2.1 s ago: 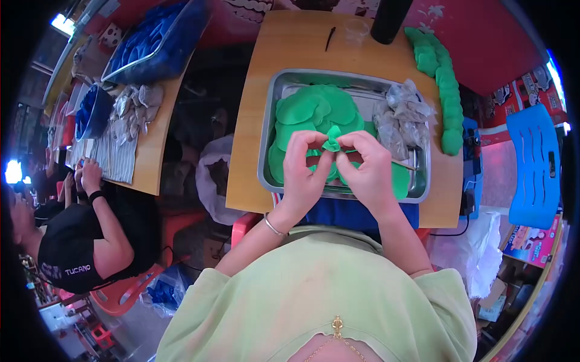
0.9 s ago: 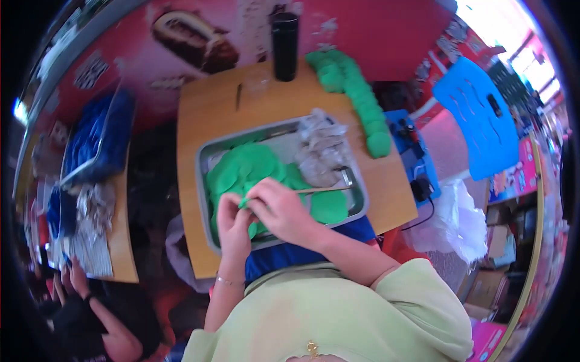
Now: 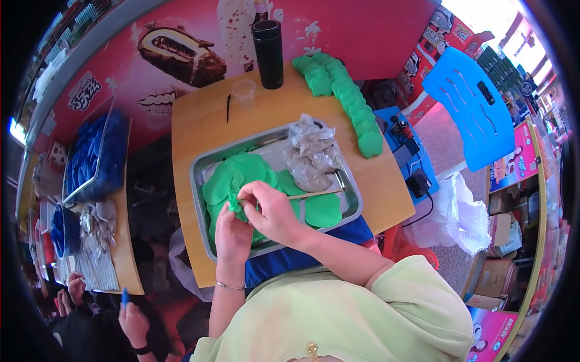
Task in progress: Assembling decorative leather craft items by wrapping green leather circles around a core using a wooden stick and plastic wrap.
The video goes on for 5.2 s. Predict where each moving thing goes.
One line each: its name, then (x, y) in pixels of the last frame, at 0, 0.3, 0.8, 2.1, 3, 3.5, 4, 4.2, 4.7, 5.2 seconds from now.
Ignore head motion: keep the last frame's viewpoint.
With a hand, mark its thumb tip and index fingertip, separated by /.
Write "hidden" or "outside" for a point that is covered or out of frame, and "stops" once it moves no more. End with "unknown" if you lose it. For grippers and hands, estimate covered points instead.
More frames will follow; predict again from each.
green leather circle: (237, 205) (241, 196) (243, 196) (244, 199) (246, 207) (250, 207) (225, 203) (227, 205) (233, 210) (239, 216)
left hand: (233, 208)/(242, 195) (239, 200)/(240, 195) (242, 201)/(242, 197) (241, 202)/(241, 195) (243, 206)/(245, 208) (256, 210)/(254, 208) (221, 203)/(225, 196) (208, 214)/(210, 203) (207, 220)/(199, 211) (228, 214)/(226, 213)
right hand: (247, 200)/(247, 194) (253, 192)/(251, 185) (256, 191)/(257, 187) (256, 199)/(254, 190) (255, 197)/(256, 189) (255, 197)/(256, 188) (237, 204)/(232, 197) (220, 217)/(214, 211) (195, 229)/(191, 223) (237, 199)/(236, 198)

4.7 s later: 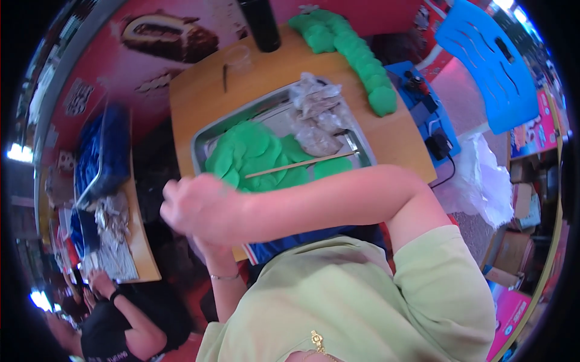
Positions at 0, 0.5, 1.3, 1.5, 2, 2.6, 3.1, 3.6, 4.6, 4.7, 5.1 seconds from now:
green leather circle: (232, 187) (238, 192) (243, 187) (240, 182) (247, 184) (252, 183) (246, 184) (250, 187) (260, 206) (250, 197) (255, 198)
left hand: (208, 199)/(200, 190) (227, 192)/(225, 190) (232, 185)/(232, 185) (242, 184)/(238, 178) (250, 186)/(243, 177) (253, 192)/(248, 181) (238, 194)/(247, 177) (234, 198)/(239, 187) (242, 206)/(248, 206) (236, 200)/(242, 196) (239, 194)/(239, 189)
right hand: (194, 211)/(190, 205) (233, 175)/(232, 174) (253, 181)/(256, 175) (252, 176)/(255, 173) (255, 179)/(257, 176) (258, 169)/(255, 164) (258, 161)/(255, 158) (263, 162)/(261, 159) (257, 174)/(257, 174) (256, 169)/(255, 168) (270, 189)/(264, 182)

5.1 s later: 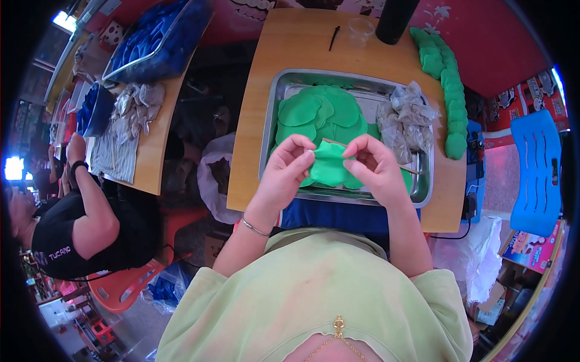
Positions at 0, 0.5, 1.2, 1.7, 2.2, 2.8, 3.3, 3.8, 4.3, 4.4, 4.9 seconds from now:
green leather circle: (329, 164) (331, 158) (329, 170) (295, 158) (312, 170) (310, 170) (308, 168) (309, 173) (310, 174) (308, 173) (332, 177)
wooden stick: (367, 156) (367, 156) (366, 153) (368, 148) (354, 169) (348, 178) (345, 178) (342, 180) (343, 179) (344, 180) (349, 195)
left hand: (314, 152)/(316, 146) (331, 162)/(330, 147) (319, 161)/(318, 154) (281, 136)/(292, 138) (313, 158)/(321, 156) (294, 154)/(323, 136) (302, 154)/(318, 138) (322, 166)/(329, 156) (323, 165)/(333, 158) (318, 160)/(327, 157) (305, 164)/(321, 159)
right hand: (349, 163)/(348, 154) (352, 168)/(358, 151) (378, 156)/(381, 145) (396, 157)/(394, 147) (374, 173)/(370, 162) (356, 192)/(353, 184) (353, 191)/(351, 183) (356, 182)/(351, 171) (359, 180)/(352, 170) (364, 178)/(357, 169) (359, 203)/(353, 196)

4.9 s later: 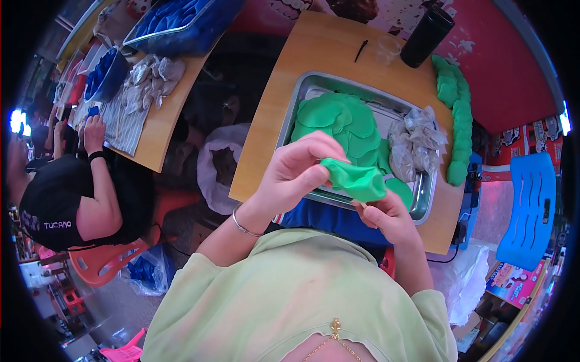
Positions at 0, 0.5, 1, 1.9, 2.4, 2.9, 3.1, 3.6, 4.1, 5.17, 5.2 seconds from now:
green leather circle: (354, 179) (351, 175) (350, 163) (338, 166) (331, 156) (332, 151) (317, 135) (384, 221) (395, 260) stops
wooden stick: (359, 201) (368, 200) (371, 190) (366, 187) (360, 179) (361, 172) (380, 167) (366, 150) (384, 167) stops
left hand: (331, 163)/(346, 161) (333, 161)/(339, 156) (341, 157)/(343, 141) (333, 148)/(346, 135) (328, 141)/(339, 132) (304, 130)/(321, 129) (291, 118)/(314, 114) (390, 208)/(389, 205) (407, 254)/(407, 246) (399, 252)/(393, 246) (399, 252)/(393, 246)
right hand: (366, 210)/(361, 203) (371, 212)/(364, 204) (374, 200)/(369, 191) (369, 194)/(363, 185) (368, 190)/(362, 182) (370, 196)/(363, 188) (380, 196)/(374, 188) (372, 168)/(372, 156) (289, 160)/(285, 155) (285, 168)/(282, 165) (286, 168)/(282, 165)

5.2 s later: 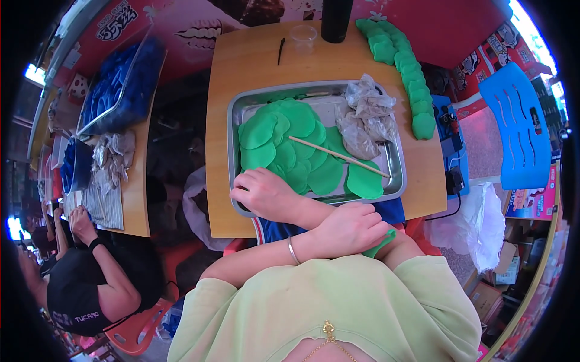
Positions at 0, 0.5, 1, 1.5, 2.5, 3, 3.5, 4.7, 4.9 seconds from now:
beige wrapped filling packet: (374, 106) (374, 106) (374, 106) (374, 106) (374, 106) (374, 106) (374, 106) (373, 106) (337, 147)
left hand: (385, 234)/(375, 231) (387, 236)/(376, 233) (386, 230)/(374, 229) (386, 235)/(376, 232) (386, 235)/(377, 231) (385, 233)/(376, 230) (383, 231)/(374, 227) (300, 174)/(289, 152) (332, 175)/(319, 147)

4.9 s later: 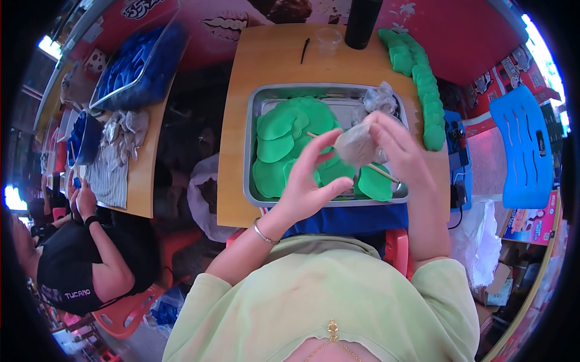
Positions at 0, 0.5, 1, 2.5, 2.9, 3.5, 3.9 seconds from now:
beige wrapped filling packet: (356, 145) (340, 152) (349, 161) (330, 163) (325, 170) (326, 198) (329, 208)
left hand: (349, 171)/(339, 143) (337, 163)/(330, 158) (310, 147)/(312, 154) (326, 155)/(331, 144) (314, 148)/(325, 149) (328, 175)/(331, 177) (316, 199)/(315, 194)
right hand: (378, 122)/(369, 128) (349, 137)/(345, 129) (372, 143)/(366, 141) (350, 132)/(348, 126) (347, 144)/(346, 136) (337, 202)/(320, 161) (351, 205)/(332, 181)

